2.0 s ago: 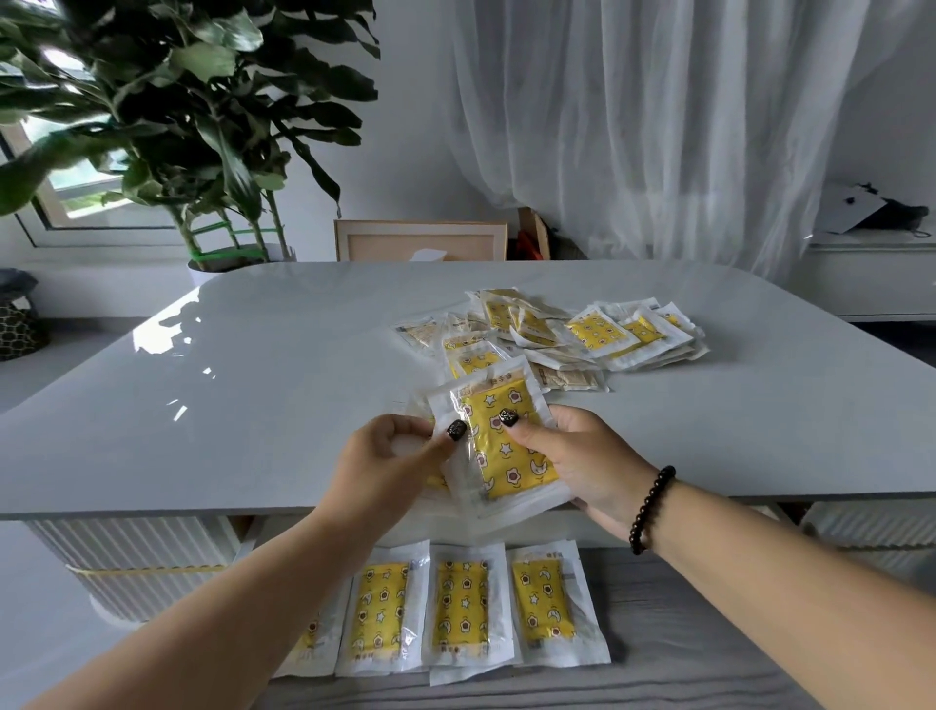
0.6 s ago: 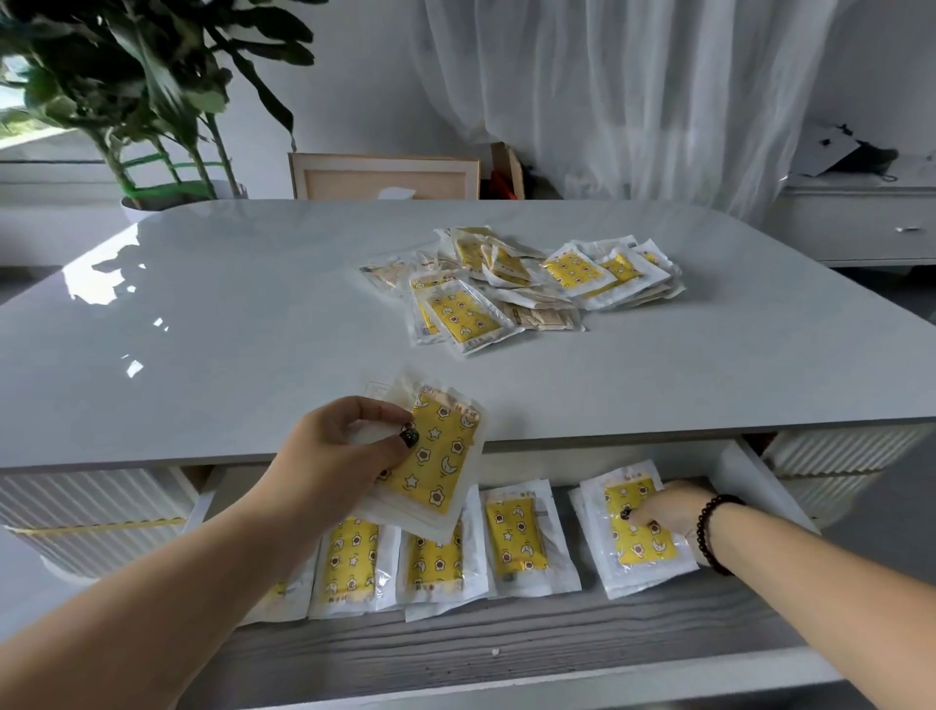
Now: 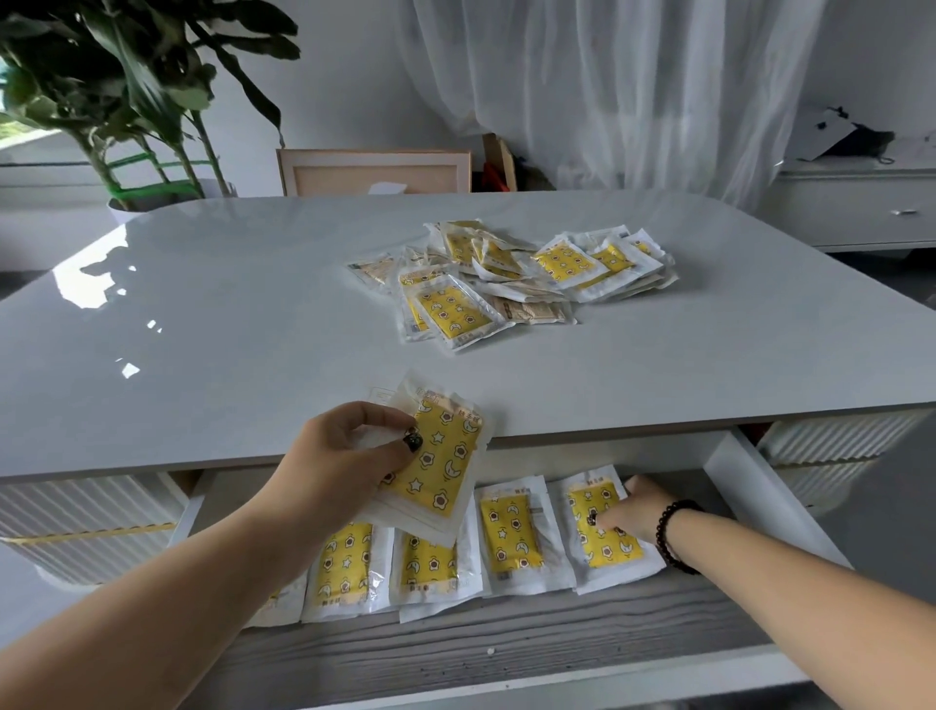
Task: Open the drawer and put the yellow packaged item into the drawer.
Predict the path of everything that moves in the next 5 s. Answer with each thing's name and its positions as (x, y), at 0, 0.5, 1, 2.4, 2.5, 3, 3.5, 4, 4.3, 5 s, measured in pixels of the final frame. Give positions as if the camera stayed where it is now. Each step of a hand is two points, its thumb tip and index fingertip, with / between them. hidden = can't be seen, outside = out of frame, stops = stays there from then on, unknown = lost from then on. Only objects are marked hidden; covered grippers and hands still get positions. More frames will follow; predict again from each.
yellow patterned sachet: (434, 455) (498, 459) (625, 447) (720, 515) (717, 519) (686, 523) stops
small stack of yellow sachets: (452, 310) (452, 310) (452, 310) (523, 529) (502, 530) (501, 541) (503, 545) (525, 419) (496, 339) (508, 346)
left hand: (417, 442)/(420, 424) (457, 473)/(481, 432) (501, 394)/(506, 378) (566, 562)/(515, 527) (517, 562)/(503, 528) (518, 564)/(500, 567) (506, 557)/(503, 552) (515, 441)/(513, 415) (477, 346)/(458, 314) (491, 338)/(476, 320)
right hand: (593, 526)/(613, 510) (523, 455)/(511, 477) (648, 451)/(634, 454) (746, 498)/(761, 509) (744, 504)/(758, 511) (708, 516)/(714, 517) (707, 519)/(703, 504) (552, 428)/(558, 420) (526, 370)/(533, 348) (527, 311)/(518, 288)

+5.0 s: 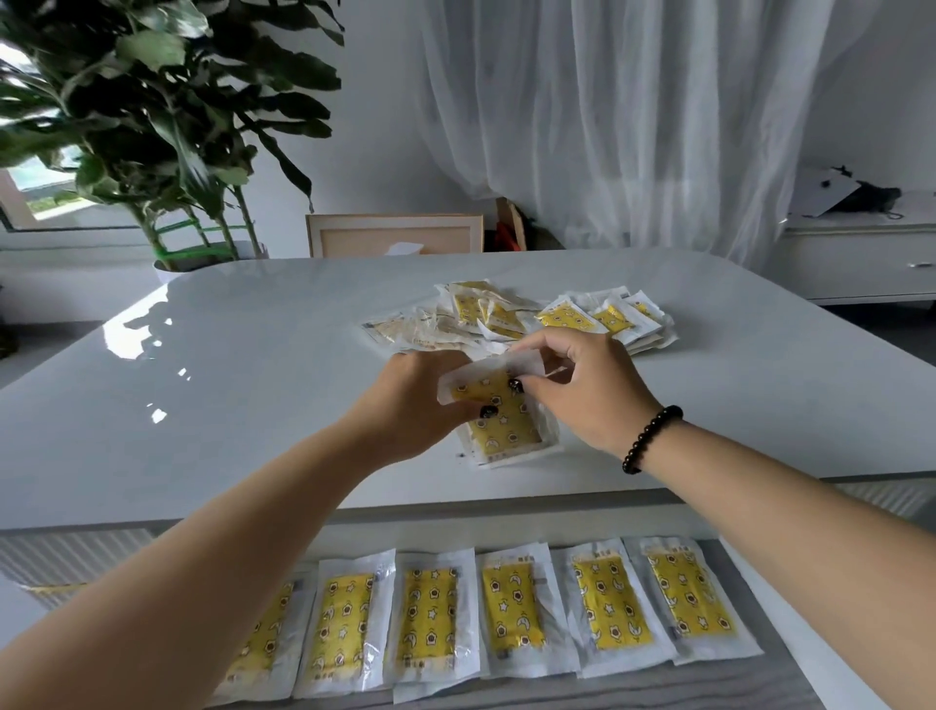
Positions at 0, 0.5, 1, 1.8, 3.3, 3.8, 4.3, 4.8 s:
small stack of yellow sachets: (499, 410) (491, 389) (483, 414) (384, 643) (266, 620) (268, 614) (244, 643) (244, 643)
left hand: (484, 401)/(471, 383) (471, 390)/(458, 376) (459, 425)/(445, 407) (362, 613)/(377, 589) (223, 663)/(228, 631) (226, 669)/(224, 638) (307, 558)/(316, 551) (462, 414)/(481, 411)
right hand: (518, 376)/(508, 355) (527, 390)/(524, 362) (516, 409)/(511, 375) (401, 633)/(391, 591) (262, 613)/(294, 610) (284, 610)/(297, 602) (424, 568)/(412, 573) (633, 402)/(627, 398)

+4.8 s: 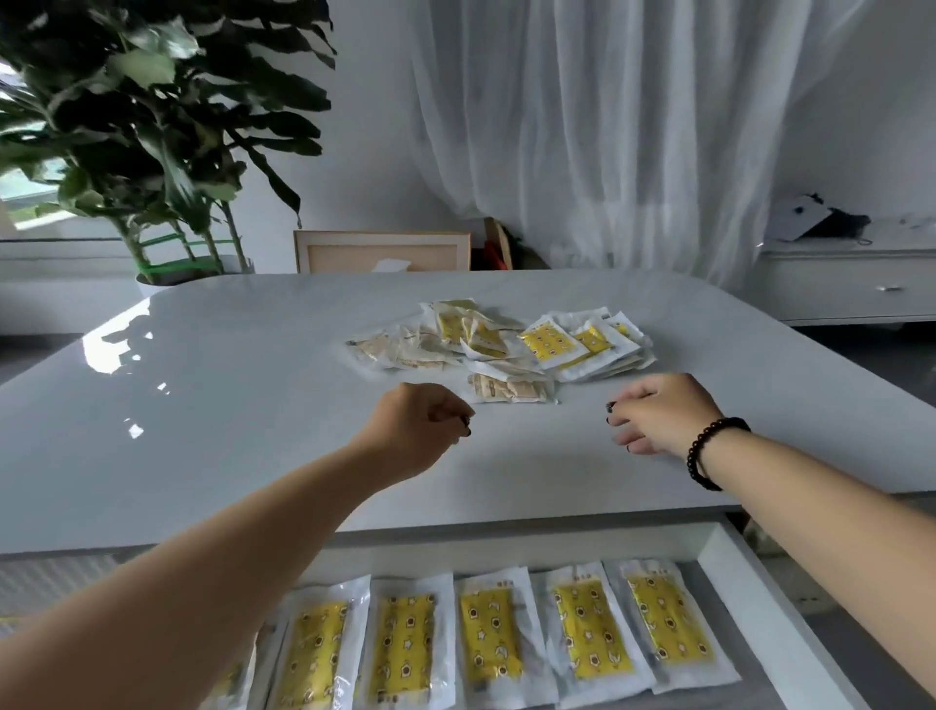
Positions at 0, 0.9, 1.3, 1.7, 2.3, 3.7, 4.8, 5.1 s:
bunch of yellow sachets: (548, 341) (574, 342) (582, 359) (579, 361) (567, 378) (387, 425) (372, 425) (372, 425)
bunch of yellow sachets: (594, 340) (594, 340) (594, 340) (594, 340) (594, 340) (590, 347) (587, 360) (586, 373)
left hand: (454, 424)/(472, 421) (570, 350)/(562, 342) (539, 357)/(550, 362) (566, 380)/(566, 366) (581, 382)/(575, 355) (428, 467)/(414, 417) (480, 397)/(488, 395) (488, 400)/(496, 399)
right hand: (618, 415)/(612, 412) (628, 346)/(635, 336) (606, 363)/(625, 364) (607, 351)/(601, 338) (579, 327)/(577, 332) (591, 367)/(604, 387) (607, 378)/(590, 373) (617, 390)/(592, 385)

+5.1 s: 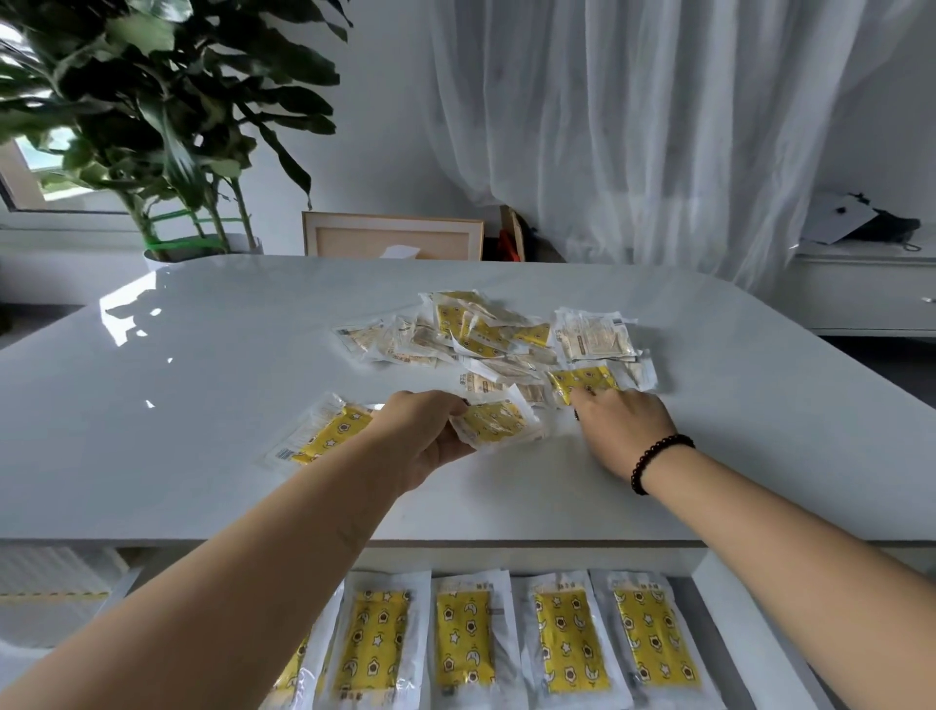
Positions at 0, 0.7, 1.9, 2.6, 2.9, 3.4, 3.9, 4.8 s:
bunch of yellow sachets: (331, 435) (331, 435) (331, 435) (380, 445) (372, 412) (374, 430) (319, 474) (169, 664)
bunch of yellow sachets: (584, 382) (506, 389) (545, 429) (508, 430) (514, 419) (512, 418) (477, 487) outside
left hand: (463, 414)/(473, 412) (487, 404)/(481, 399) (443, 373)/(427, 362) (389, 454)/(347, 423) (367, 413)/(378, 370) (360, 440)/(370, 408) (301, 498)/(311, 443) (151, 687)/(176, 624)
right hand: (613, 407)/(586, 399) (521, 415)/(532, 375) (548, 439)/(552, 401) (513, 442)/(525, 403) (520, 431)/(530, 394) (520, 432)/(531, 396) (492, 506)/(498, 466) outside/(440, 648)

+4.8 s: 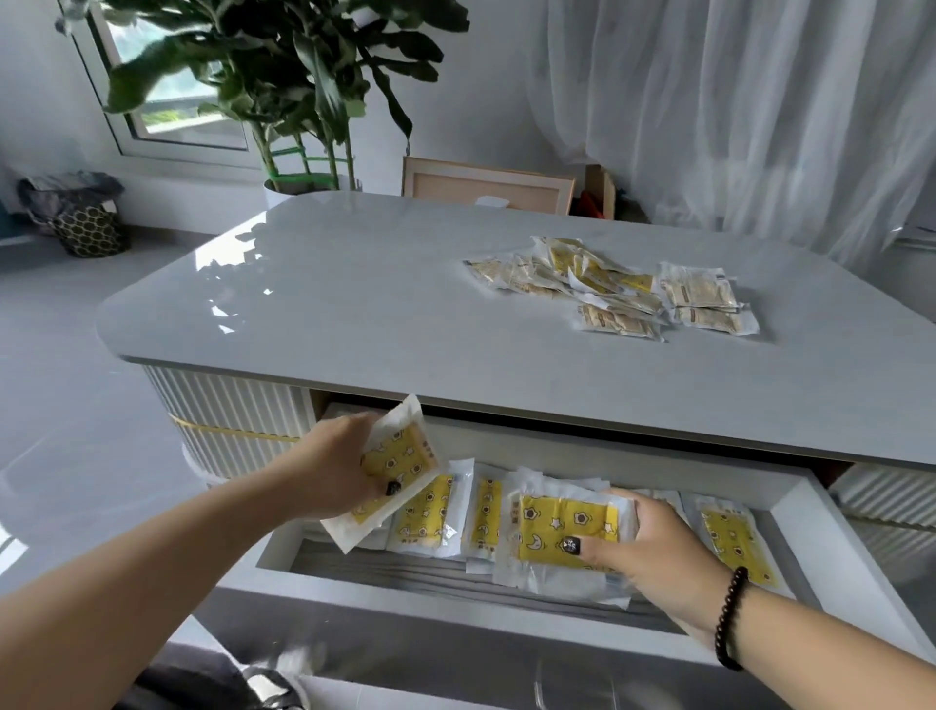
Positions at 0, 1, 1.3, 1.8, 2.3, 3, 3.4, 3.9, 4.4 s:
bunch of yellow sachets: (392, 468) (390, 467) (352, 454) (319, 458) (318, 466) (465, 483) (530, 492) (517, 504) (507, 509)
bunch of yellow sachets: (565, 531) (476, 421) (473, 485) (437, 498) (427, 499) stops
left hand: (381, 481)/(390, 447) (380, 494)/(396, 476) (348, 474)/(360, 452) (320, 477)/(322, 450) (321, 482)/(320, 455) (434, 474)/(455, 478) (423, 466)/(433, 459) (422, 539)/(432, 459) (425, 542)/(449, 470)
right hand: (567, 545)/(575, 493) (463, 443)/(471, 433) (481, 479)/(489, 466) (434, 475)/(474, 466) (425, 475)/(458, 467) (453, 480)/(455, 479) (499, 488)/(521, 487) (494, 492)/(516, 500) (514, 495)/(529, 508)

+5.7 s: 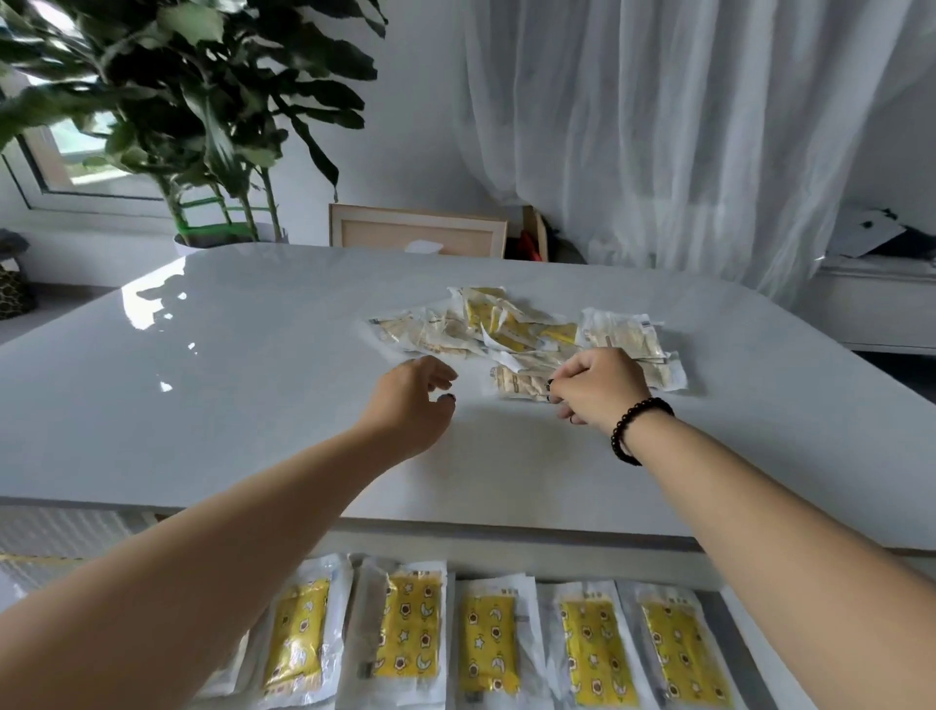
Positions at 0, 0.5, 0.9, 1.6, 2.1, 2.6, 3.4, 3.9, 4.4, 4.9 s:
yellow patterned sachet: (439, 338) (454, 333) (467, 339) (459, 363) (473, 369) (470, 362) (448, 349) (455, 354) stops
yellow patterned sachet: (529, 360) (531, 357) (546, 341) (532, 388) (490, 373) hidden hidden hidden hidden hidden
yellow sachet with printed back: (524, 384) (524, 384) (524, 384) hidden hidden hidden (527, 369) (545, 340) (585, 272) (544, 342)
left hand: (445, 395)/(456, 379) (471, 343)/(472, 319) (475, 335)/(469, 336) (428, 372)/(445, 327) (481, 379)/(458, 365) (463, 373)/(423, 365) (446, 358)/(401, 303) (447, 362)/(446, 339) (449, 368)/(459, 359) (479, 380)/(465, 354)
right hand: (564, 391)/(550, 389) (539, 367)/(535, 354) (577, 335)/(567, 348) (536, 379)/(539, 354) (483, 362)/(480, 338) (500, 361)/(509, 354) (527, 386)/(534, 358) (578, 355)/(560, 345) (586, 296)/(581, 283) (552, 363)/(547, 344)

